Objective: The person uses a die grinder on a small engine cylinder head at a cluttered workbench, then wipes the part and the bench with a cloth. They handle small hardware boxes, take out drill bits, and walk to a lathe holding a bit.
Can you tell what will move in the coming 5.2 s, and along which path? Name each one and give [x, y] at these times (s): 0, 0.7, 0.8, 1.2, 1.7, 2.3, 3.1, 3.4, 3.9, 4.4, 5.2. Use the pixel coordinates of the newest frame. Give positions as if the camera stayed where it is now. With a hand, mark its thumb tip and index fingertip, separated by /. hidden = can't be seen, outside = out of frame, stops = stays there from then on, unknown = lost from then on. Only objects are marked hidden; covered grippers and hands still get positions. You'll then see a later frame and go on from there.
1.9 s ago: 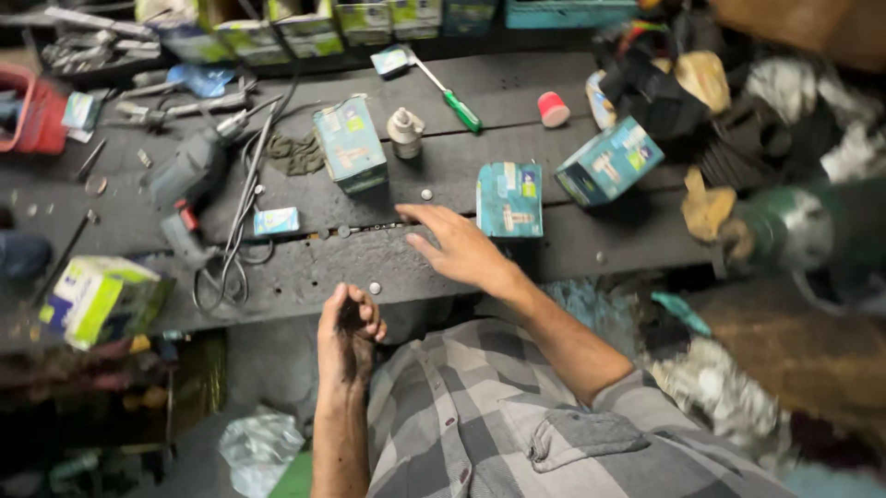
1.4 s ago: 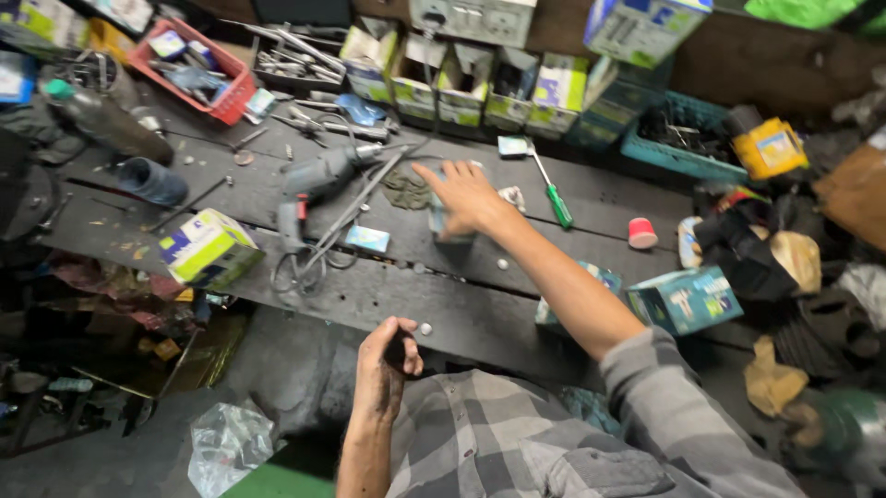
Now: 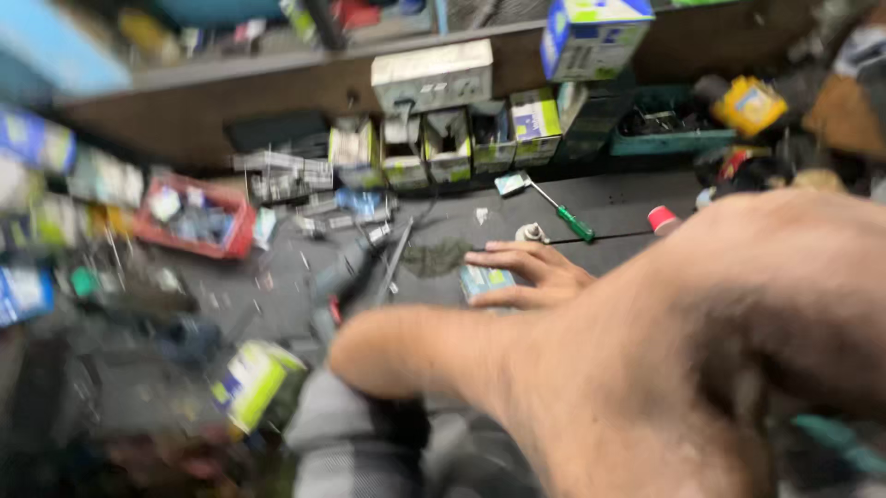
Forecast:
teal cardboard box with yellow interior: [487, 282] [484, 293] [481, 292] [482, 303] [483, 313] [487, 331] [505, 309] [495, 306] [504, 300] [497, 296] [501, 308]
crumpled blue plastic bag: hidden hidden hidden hidden hidden hidden hidden [494, 319] [499, 310] [484, 301] [461, 300]
steel drill bit: hidden [778, 111] [760, 124] [456, 190] hidden hidden hidden [428, 316] hidden hidden [407, 305]
thin steel drill bit: hidden [746, 132] [715, 142] hidden hidden hidden hidden [413, 318] hidden hidden [392, 319]
left hand: [768, 481]/[829, 445] [725, 445]/[777, 421] [724, 442]/[779, 423] [588, 365]/[627, 348] [473, 328]/[450, 295] [518, 356]/[454, 300] [497, 317]/[481, 296] [481, 334]/[465, 334] [496, 334]/[495, 325] [481, 328]/[471, 321] [456, 317]/[444, 315]
right hand: [506, 342]/[473, 300] [487, 328]/[459, 301] [485, 322]/[458, 295] [481, 300]/[462, 253] [475, 323]/[468, 280] [453, 283]/[479, 288] [539, 332]/[511, 313] [511, 329]/[500, 305] [521, 300]/[502, 268] [521, 294]/[508, 263] [497, 326]/[497, 302]

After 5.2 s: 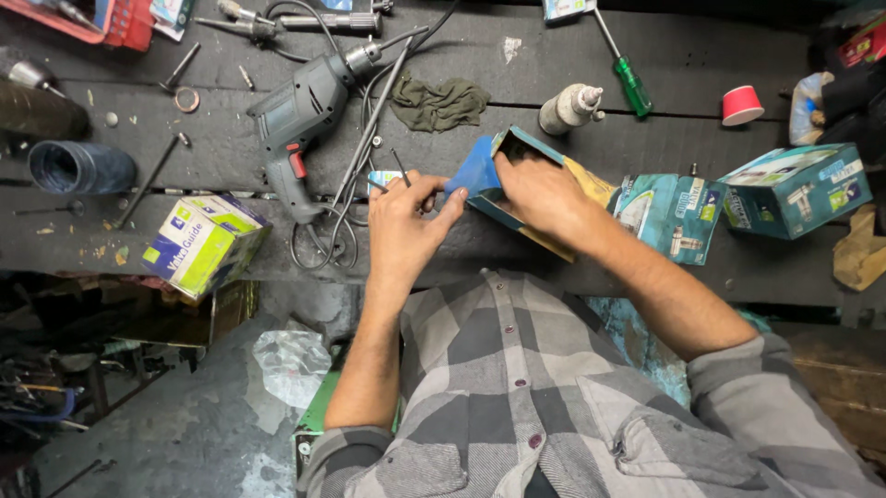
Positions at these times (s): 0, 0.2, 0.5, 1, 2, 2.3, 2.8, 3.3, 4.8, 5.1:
teal cardboard box with yellow interior: [526, 191] [525, 192] [521, 194] [521, 194] [522, 182] [515, 192] [496, 211] [513, 206] [510, 215] [511, 216]
crumpled blue plastic bag: [475, 172] [457, 172] [440, 184] [402, 126] [434, 86] stops
square blue plastic pouch: hidden hidden [520, 147] [440, 122] stops
steel drill bit: [401, 167] [382, 167] [372, 156] [331, 147] [435, 194] [448, 215] [432, 245] [432, 236] hidden hidden
thin steel drill bit: [379, 184] [362, 188] [362, 172] [322, 170] [415, 201] [423, 217] [415, 247] [411, 241] hidden hidden
left hand: [466, 194]/[449, 187] [447, 194]/[430, 191] [413, 189]/[417, 191] [394, 161]/[383, 145] [493, 237]/[490, 187] [489, 246]/[484, 227] [481, 259]/[475, 249] [479, 255]/[470, 249] [474, 233]/[470, 216] [399, 184]/[407, 176]
right hand: [503, 200]/[508, 170] [504, 182]/[504, 166] [536, 148]/[543, 130] [521, 170]/[503, 158] [551, 165]/[539, 130] [525, 174]/[528, 117] [506, 191]/[488, 167] [493, 224]/[497, 225] [477, 212]/[485, 193] [519, 170]/[500, 153]

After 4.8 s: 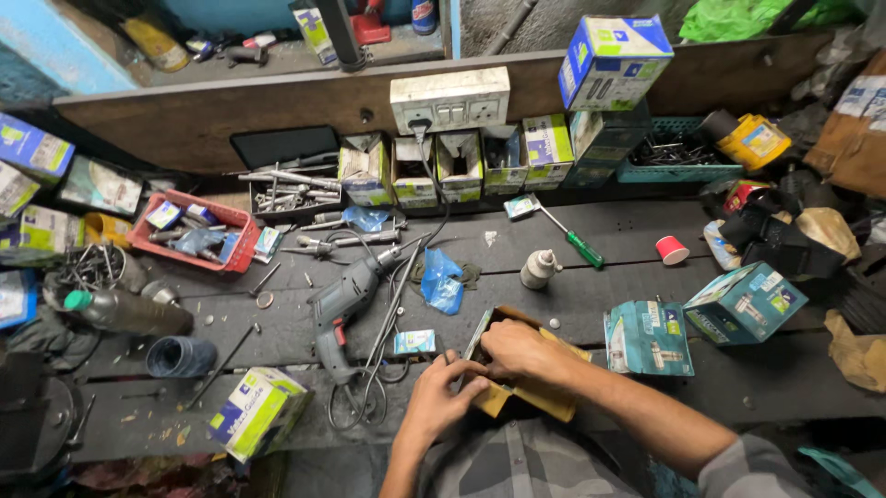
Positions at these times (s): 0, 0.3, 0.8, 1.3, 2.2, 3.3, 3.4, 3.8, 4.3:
steel drill bit: hidden hidden [509, 324] [518, 324] [515, 356] [519, 357] [520, 360] [516, 340] [523, 367]
thin steel drill bit: hidden hidden [439, 311] [436, 312] [446, 322] [456, 321] [457, 322] [445, 311] [429, 328]
small metal valve guide: hidden [501, 316] [547, 293] [548, 309] [533, 349] [541, 342] [535, 346] [535, 323] [529, 361]
left hand: [486, 384]/[481, 370] [419, 348]/[425, 341] [495, 346]/[492, 337] [494, 344]/[493, 337] [497, 365]/[500, 360] [488, 368]/[491, 364] [496, 369]/[500, 367] [490, 356]/[495, 352] [508, 379]/[513, 375]
right hand: [489, 369]/[494, 353] [506, 322]/[490, 312] [554, 299]/[539, 286] [554, 318]/[539, 303] [541, 360]/[526, 339] [555, 357]/[547, 339] [545, 357]/[537, 338] [541, 339]/[531, 321] [545, 370]/[535, 352]

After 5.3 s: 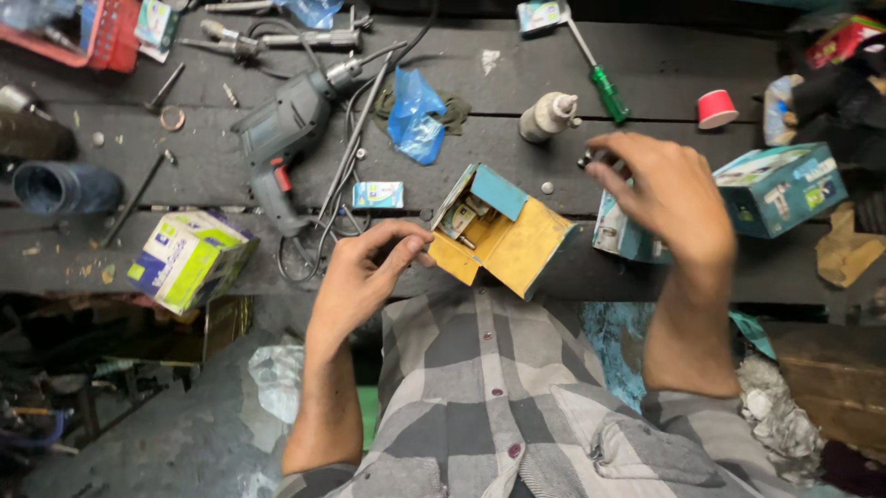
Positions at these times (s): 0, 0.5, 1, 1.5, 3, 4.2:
thin steel drill bit: [352, 221] [373, 233] [375, 233] [376, 232] hidden hidden
small metal valve guide: [587, 159] [555, 138] stops
small teal and white carton: hidden hidden [482, 196] [482, 196] [558, 184] [548, 186]
left hand: [418, 243]/[428, 236] [451, 261]/[450, 229] [458, 262]/[435, 199] [447, 247]/[437, 216] [448, 257]/[436, 217] [500, 218]/[497, 219]
right hand: [591, 172]/[594, 147] [534, 208]/[520, 179] [510, 181]/[509, 141] [504, 196]/[510, 185] [584, 189]/[566, 165] [573, 187]/[558, 164]

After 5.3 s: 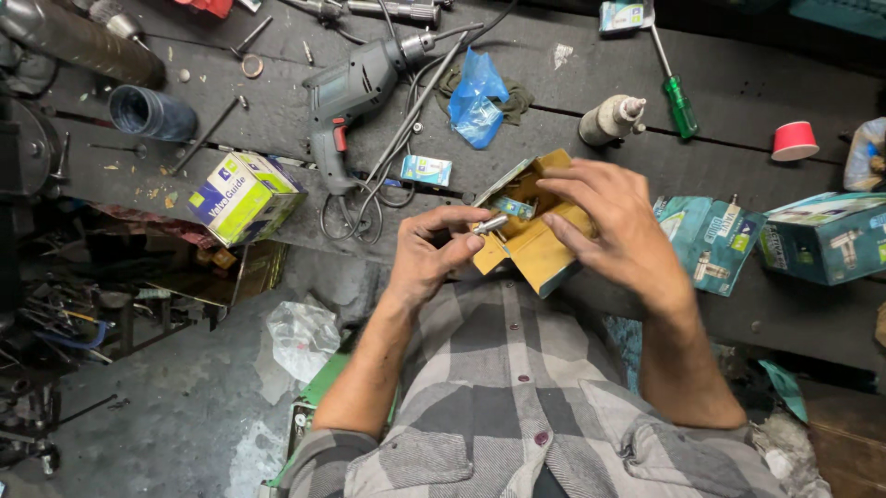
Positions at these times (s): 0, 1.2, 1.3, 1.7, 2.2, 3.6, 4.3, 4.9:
steel drill bit: hidden [505, 243] [505, 243] [502, 244] [509, 258] [513, 212] [503, 197] [533, 162]
small metal valve guide: [490, 224] [541, 236] [542, 238] [537, 241] [523, 258] [541, 234] [517, 216] [545, 182]
left hand: [478, 242]/[482, 216] [442, 244]/[441, 223] [442, 248]/[441, 224] [440, 242]/[439, 230] [467, 252]/[468, 254] [525, 228]/[541, 233] [502, 218]/[520, 205] [532, 172]/[548, 167]
right hand: [546, 222]/[545, 181] [554, 243]/[556, 225] [555, 244]/[558, 225] [552, 250]/[552, 231] [539, 265]/[540, 246] [542, 243]/[550, 246] [536, 244]/[532, 235] [545, 210]/[552, 205]

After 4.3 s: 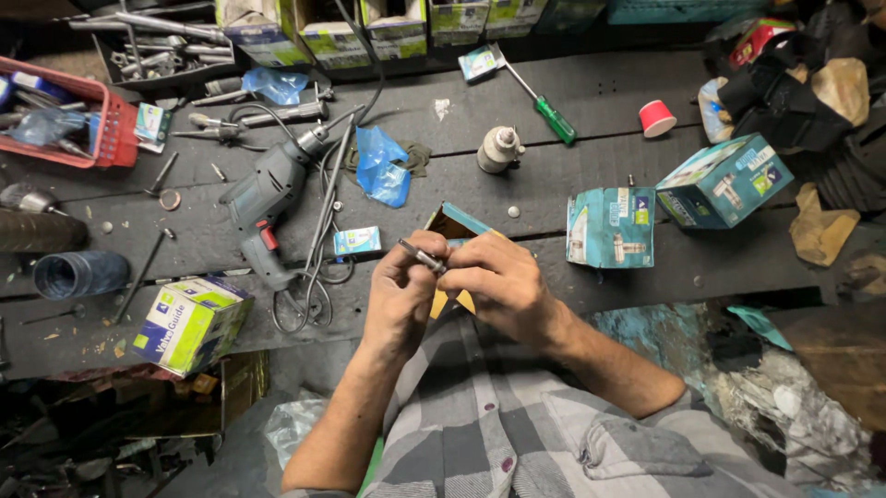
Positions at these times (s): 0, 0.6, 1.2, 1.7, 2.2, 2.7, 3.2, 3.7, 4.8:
steel drill bit: [415, 252] [430, 214] [438, 200] [439, 190] [522, 237] [528, 72] [490, 177] [497, 180] [440, 184]
small metal valve guide: [433, 264] [447, 227] [456, 213] [461, 201] [457, 192] [452, 181] [447, 170] [454, 178] [459, 193]
left hand: [420, 271]/[437, 252] [430, 224]/[447, 213] [435, 209]/[465, 184] [460, 205]/[481, 188] [539, 276]/[571, 221] [440, 192]/[442, 175] [455, 179]/[463, 161] [452, 188]/[467, 160] [462, 199]/[451, 132]
right hand: [458, 283]/[446, 279] [458, 250]/[459, 246] [469, 221]/[472, 223] [486, 221]/[481, 214] [522, 231]/[571, 225] [532, 135]/[524, 123] [540, 175]/[530, 197] [547, 174]/[538, 203] [489, 209]/[485, 210]

